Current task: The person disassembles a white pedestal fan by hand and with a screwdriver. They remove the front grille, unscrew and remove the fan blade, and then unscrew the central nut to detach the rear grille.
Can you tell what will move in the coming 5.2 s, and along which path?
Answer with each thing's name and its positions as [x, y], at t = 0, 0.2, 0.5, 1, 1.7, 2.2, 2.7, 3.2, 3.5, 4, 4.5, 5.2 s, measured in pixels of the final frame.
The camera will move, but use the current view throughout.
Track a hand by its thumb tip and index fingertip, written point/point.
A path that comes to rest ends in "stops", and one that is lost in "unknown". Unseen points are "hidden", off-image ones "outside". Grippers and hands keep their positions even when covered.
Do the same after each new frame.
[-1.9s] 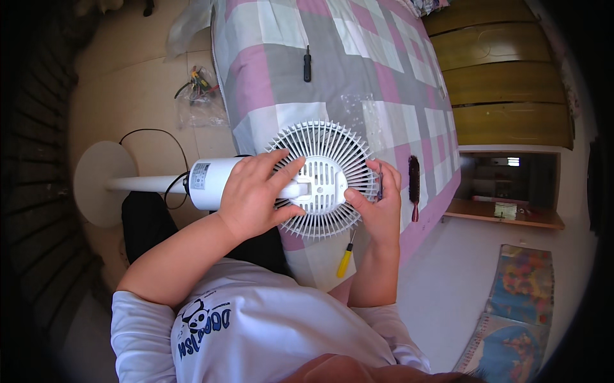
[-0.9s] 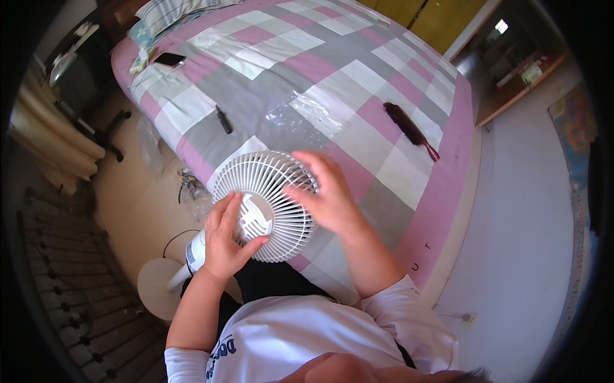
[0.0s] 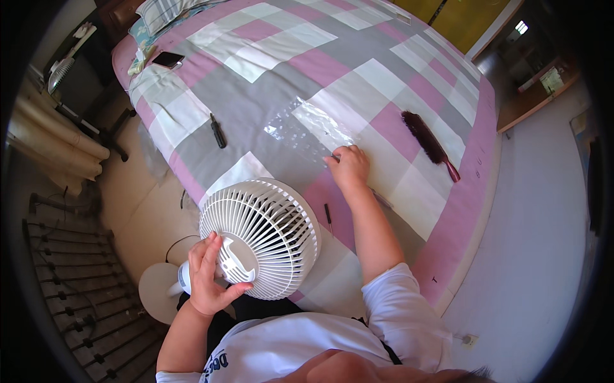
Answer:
small metal screw: hidden hidden hidden [322, 237] [285, 255] [258, 261] [240, 260] hidden hidden hidden hidden [233, 261]
left hand: [253, 289]/[217, 238] [253, 289]/[217, 239] [257, 286]/[223, 236] [261, 279]/[229, 232] [263, 278]/[231, 232] [264, 276]/[230, 231] [266, 278]/[233, 231] [272, 277]/[214, 218] stops
right hand: [329, 159]/[336, 157] [331, 157]/[336, 157] [336, 156]/[339, 156] [333, 231]/[319, 234] [294, 253]/[288, 247] [265, 262]/[264, 257] [254, 256]/[250, 254] [245, 261]/[241, 255] [248, 263]/[244, 257] [250, 257]/[248, 249] [252, 252]/[251, 242] [381, 194]/[391, 174]

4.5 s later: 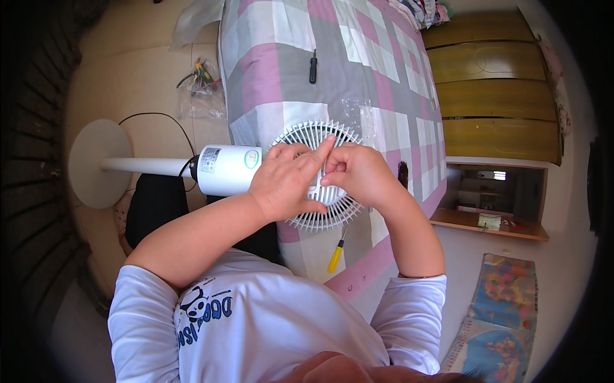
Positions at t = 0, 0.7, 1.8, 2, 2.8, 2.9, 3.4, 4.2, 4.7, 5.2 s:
purple translucent screwdriver: hidden hidden [381, 204] [366, 201] [357, 192] [357, 192] [358, 192] [354, 190] [351, 185] [353, 185]
right hand: [326, 183]/[335, 175] [368, 199]/[380, 192] [383, 215]/[395, 206] [374, 209]/[381, 204] [360, 196]/[367, 192] [360, 196]/[367, 192] [360, 195]/[368, 192] [358, 192]/[363, 191] [346, 194]/[350, 179] [348, 193]/[352, 180]

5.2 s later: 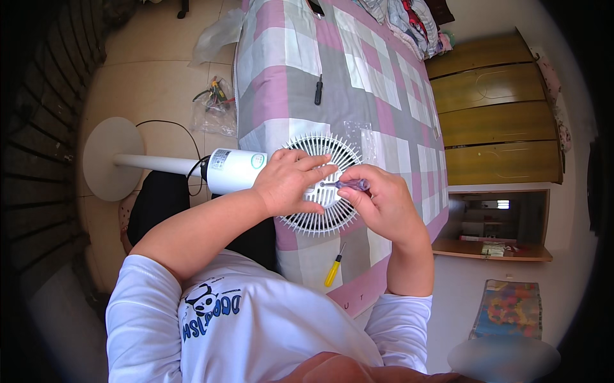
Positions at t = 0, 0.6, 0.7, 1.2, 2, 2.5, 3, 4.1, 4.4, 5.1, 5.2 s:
purple translucent screwdriver: [347, 184] [342, 180] [347, 170] [338, 182] [335, 174] [339, 187] [325, 176] [310, 179] [306, 168] stops
left hand: [319, 214]/[333, 168] [317, 211]/[330, 168] [316, 211]/[329, 167] [317, 211]/[329, 167] [315, 211]/[327, 167] [316, 206]/[332, 157] [317, 210]/[328, 159] [311, 208]/[325, 155] [308, 203]/[321, 148] [306, 195]/[319, 137] [307, 195]/[321, 140]
right hand: [342, 192]/[346, 179] [326, 182]/[327, 176] [332, 177]/[330, 172] [324, 194]/[329, 175] [319, 188]/[325, 172] [314, 194]/[325, 177] [306, 183]/[324, 176] [310, 187]/[312, 176] [304, 179]/[313, 168] [297, 176]/[312, 175] [297, 175]/[312, 173]

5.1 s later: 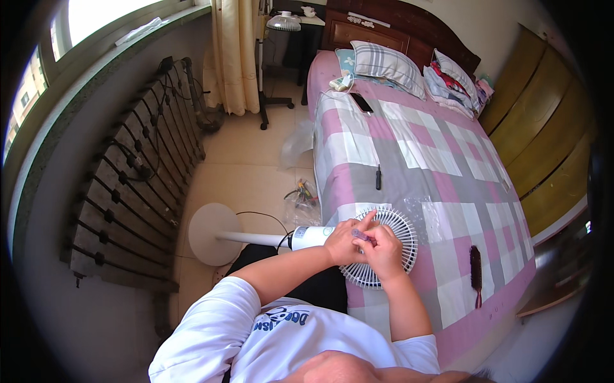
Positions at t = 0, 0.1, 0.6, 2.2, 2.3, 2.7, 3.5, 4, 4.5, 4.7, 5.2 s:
purple translucent screwdriver: [362, 236] [362, 234] [358, 233] [372, 224] [372, 223] [372, 223] [371, 223] [368, 225] [364, 223] stops
left hand: [370, 259]/[374, 210] [371, 258]/[376, 212] [372, 257]/[374, 232] [369, 266]/[372, 232] [369, 266]/[372, 231] [364, 266]/[374, 229] [364, 264]/[373, 226] [363, 265]/[370, 229] stops
right hand: [357, 239]/[368, 237] [357, 239]/[368, 235] [362, 240]/[362, 226] [367, 235]/[365, 223] [367, 234]/[365, 223] [367, 231]/[369, 225] [367, 229]/[360, 218] [364, 232]/[365, 223] [365, 227]/[355, 218] [365, 228]/[354, 222] [362, 227]/[359, 218]

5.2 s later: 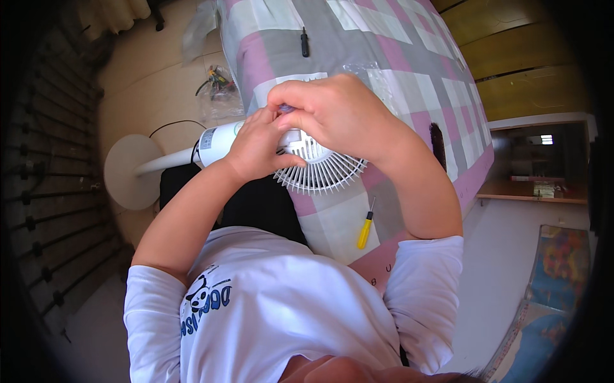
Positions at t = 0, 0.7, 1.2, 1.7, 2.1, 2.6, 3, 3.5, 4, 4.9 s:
purple translucent screwdriver: [286, 110] [300, 109] [307, 113] [302, 112] hidden hidden hidden [290, 139] [308, 132] hidden
right hand: [283, 120]/[277, 107] [297, 121]/[291, 111] [294, 126]/[297, 109] [288, 129]/[287, 127] [276, 149]/[283, 165] [295, 115]/[281, 139] [292, 129]/[277, 143] [276, 145]/[273, 140] [295, 135]/[291, 124] [278, 113]/[307, 145]

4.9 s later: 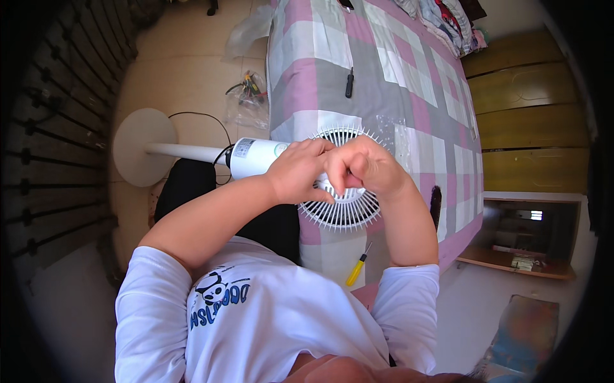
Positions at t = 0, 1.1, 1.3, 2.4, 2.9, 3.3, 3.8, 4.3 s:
left hand: [328, 200]/[339, 158] [328, 193]/[346, 155] [329, 189]/[345, 154] [321, 204]/[327, 173] [321, 188]/[323, 172] [316, 181]/[321, 165] [316, 186]/[329, 164] [314, 186]/[326, 147]
right hand: [353, 161]/[354, 190] [367, 171]/[340, 188] [369, 171]/[342, 180] [316, 156]/[319, 180] [319, 155]/[314, 165] [318, 156]/[315, 160] [311, 153]/[315, 163] [298, 149]/[300, 154]

